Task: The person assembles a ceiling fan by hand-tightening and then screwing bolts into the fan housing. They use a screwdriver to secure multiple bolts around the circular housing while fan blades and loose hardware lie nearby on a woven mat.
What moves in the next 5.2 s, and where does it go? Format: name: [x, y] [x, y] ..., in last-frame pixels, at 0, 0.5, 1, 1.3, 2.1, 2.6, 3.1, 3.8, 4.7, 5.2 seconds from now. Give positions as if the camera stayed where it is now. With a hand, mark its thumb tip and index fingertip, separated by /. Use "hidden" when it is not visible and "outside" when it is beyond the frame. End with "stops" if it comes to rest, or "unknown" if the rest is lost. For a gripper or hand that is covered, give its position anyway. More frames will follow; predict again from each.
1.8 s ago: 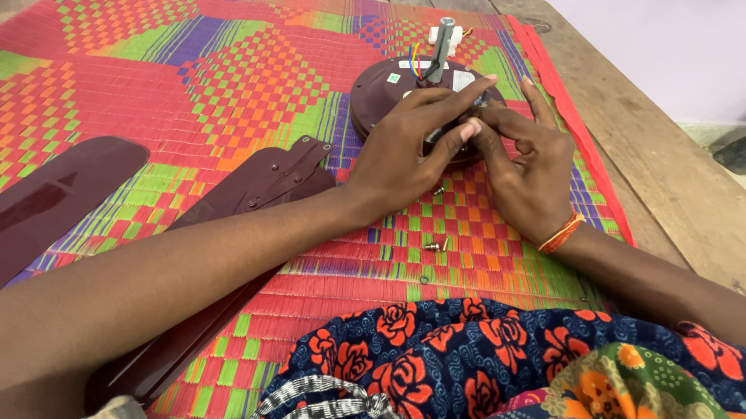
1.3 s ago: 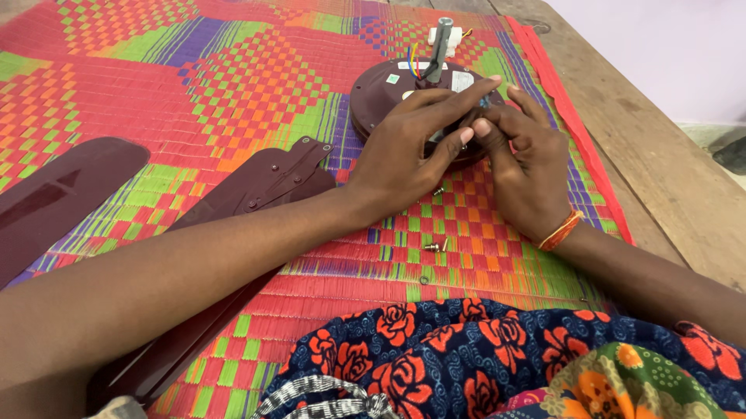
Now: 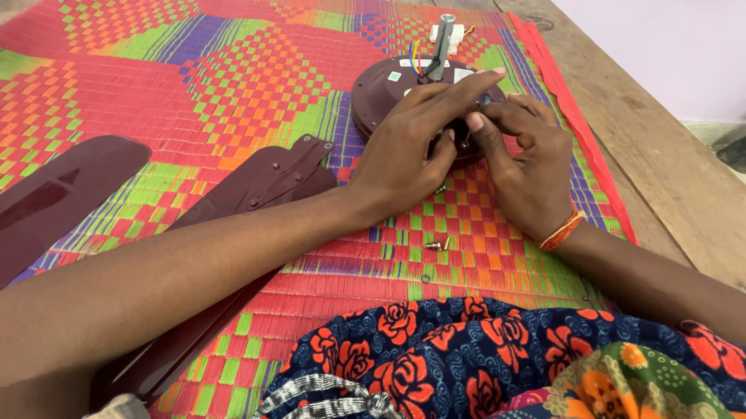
left hand: [449, 134]/[490, 75] [449, 137]/[494, 78] [450, 136]/[494, 83] [449, 136]/[494, 84] [446, 136]/[487, 77] [450, 138]/[488, 78] [449, 139]/[487, 81] [448, 132]/[484, 74] [444, 128]/[472, 69] [441, 125]/[474, 75]
right hand: [471, 119]/[475, 111] [470, 118]/[473, 121] [475, 123]/[474, 129] [474, 121]/[473, 124] [475, 118]/[480, 113] [474, 119]/[470, 117] [476, 120]/[468, 120] [482, 113]/[511, 90] [476, 116]/[495, 87] [476, 116]/[493, 91]

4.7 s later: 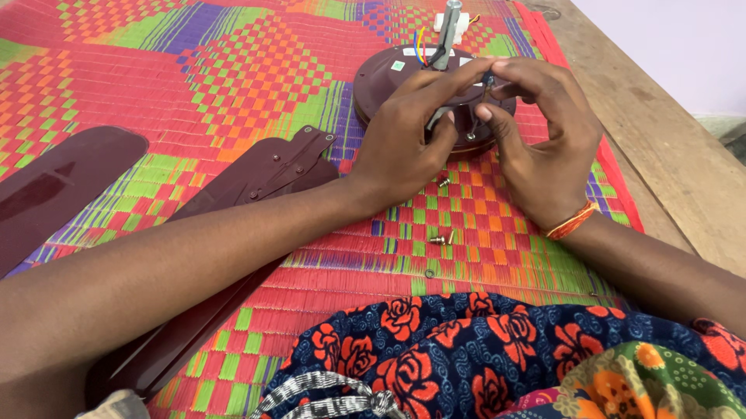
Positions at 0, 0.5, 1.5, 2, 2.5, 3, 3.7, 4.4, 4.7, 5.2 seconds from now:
small blue-handled screwdriver: [485, 92] [485, 91] [487, 95] [486, 94] [489, 97] [483, 92] [356, 170] stops
left hand: [449, 120]/[479, 58] [446, 117]/[482, 65] [458, 125]/[487, 69] [455, 126]/[485, 69] [458, 130]/[490, 71] [453, 127]/[483, 64] [482, 157]/[527, 100] [467, 141]/[505, 101] [464, 145]/[506, 95] [455, 147]/[485, 104]
right hand: [482, 107]/[503, 77] [482, 107]/[500, 81] [487, 111]/[498, 88] [482, 109]/[513, 84] [485, 112]/[502, 108] [481, 111]/[505, 95] [482, 119]/[483, 98] [476, 124]/[482, 101] [477, 123]/[480, 94] [462, 135]/[474, 77]

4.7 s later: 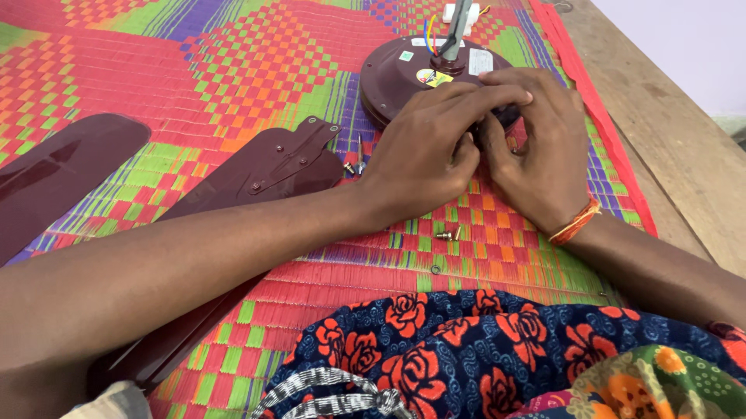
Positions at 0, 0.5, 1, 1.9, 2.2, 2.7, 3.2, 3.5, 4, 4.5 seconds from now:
small blue-handled screwdriver: [361, 161] [361, 161] hidden hidden hidden hidden hidden hidden hidden [434, 144]
left hand: [473, 140]/[518, 89] [463, 142]/[497, 98] [411, 136]/[441, 92] [340, 131]/[361, 76] [351, 136]/[359, 74] [398, 158]/[366, 81] [408, 168]/[382, 95] [416, 174]/[384, 98] [415, 179]/[385, 94] [389, 153]/[370, 78]
right hand: [486, 119]/[490, 88] [470, 130]/[485, 71] [444, 149]/[450, 97] [441, 159]/[417, 134] [437, 166]/[418, 132] [423, 195]/[416, 167] [423, 195]/[407, 163] [429, 190]/[409, 163] [430, 190]/[417, 171] [455, 144]/[451, 97]

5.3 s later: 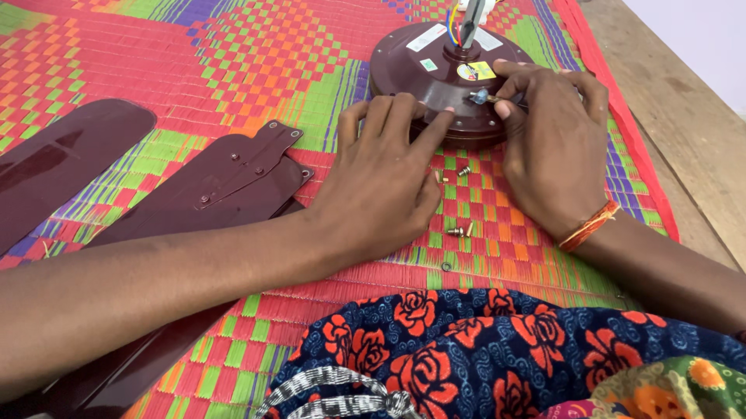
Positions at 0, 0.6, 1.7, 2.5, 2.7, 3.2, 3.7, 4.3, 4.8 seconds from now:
small blue-handled screwdriver: [487, 98] [476, 108] [506, 83] [483, 102] stops
left hand: [428, 180]/[441, 110] [433, 182]/[452, 109] [424, 152]/[458, 126] [408, 146]/[448, 104] [432, 162]/[477, 91] [428, 168]/[485, 90] [430, 170]/[486, 96] [432, 161]/[486, 94] [433, 159]/[480, 99]
right hand: [506, 105]/[510, 102] [495, 111]/[497, 107] [504, 104]/[519, 89] [481, 118]/[494, 88] [487, 113]/[502, 81] [492, 106]/[500, 84] [495, 108]/[501, 97] [502, 109]/[506, 91] [497, 108]/[503, 97]

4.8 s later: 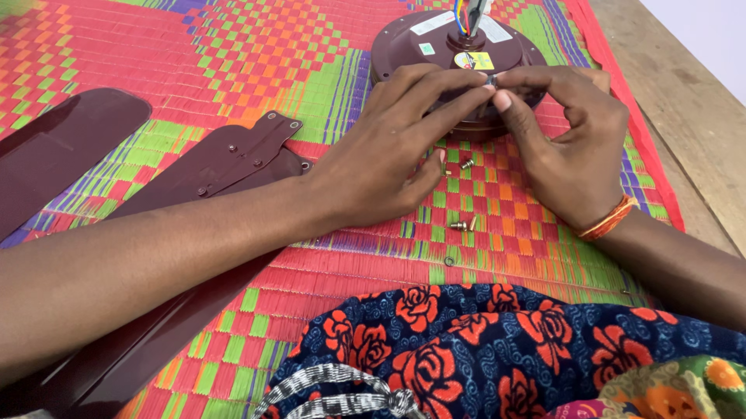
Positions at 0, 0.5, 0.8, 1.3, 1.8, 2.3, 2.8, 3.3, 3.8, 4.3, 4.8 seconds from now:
left hand: [434, 151]/[484, 88] [434, 153]/[484, 90] [433, 153]/[484, 90] [435, 158]/[483, 78] [441, 159]/[480, 79] [437, 172]/[484, 73] [436, 158]/[480, 79] [436, 148]/[475, 76] [436, 177]/[499, 108] [436, 149]/[478, 82] [438, 158]/[495, 104]

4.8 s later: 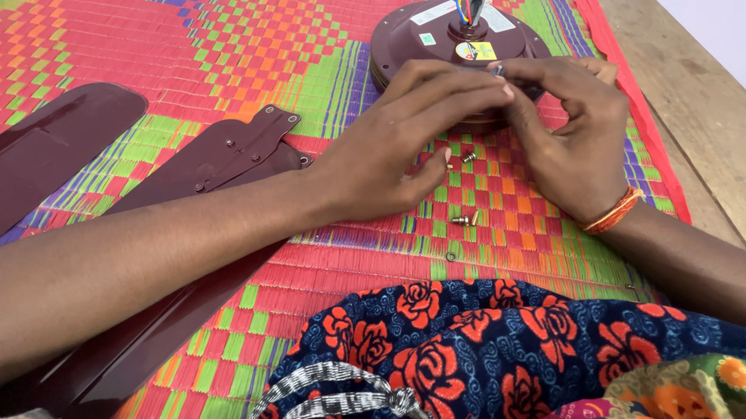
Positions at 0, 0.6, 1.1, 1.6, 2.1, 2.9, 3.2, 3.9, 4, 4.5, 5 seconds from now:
small blue-handled screwdriver: [495, 73] [489, 86] [489, 89] [489, 89] [490, 83] [491, 84] [491, 82] [488, 82] [491, 81] stops
left hand: [438, 153]/[496, 97] [441, 146]/[482, 71] [442, 146]/[480, 71] [440, 145]/[481, 70] [437, 154]/[482, 62] [438, 157]/[479, 60] [438, 158]/[481, 63] [439, 158]/[487, 67] [438, 161]/[492, 71] [439, 153]/[475, 65] [435, 159]/[483, 68]
right hand: [505, 92]/[503, 67] [497, 90]/[505, 72] [510, 87]/[510, 76] [505, 88]/[507, 74] [509, 87]/[508, 78] [512, 90]/[517, 78] [507, 95]/[518, 92] [517, 98]/[511, 81] [516, 101]/[512, 78] [499, 96]/[505, 80] [512, 90]/[519, 77]

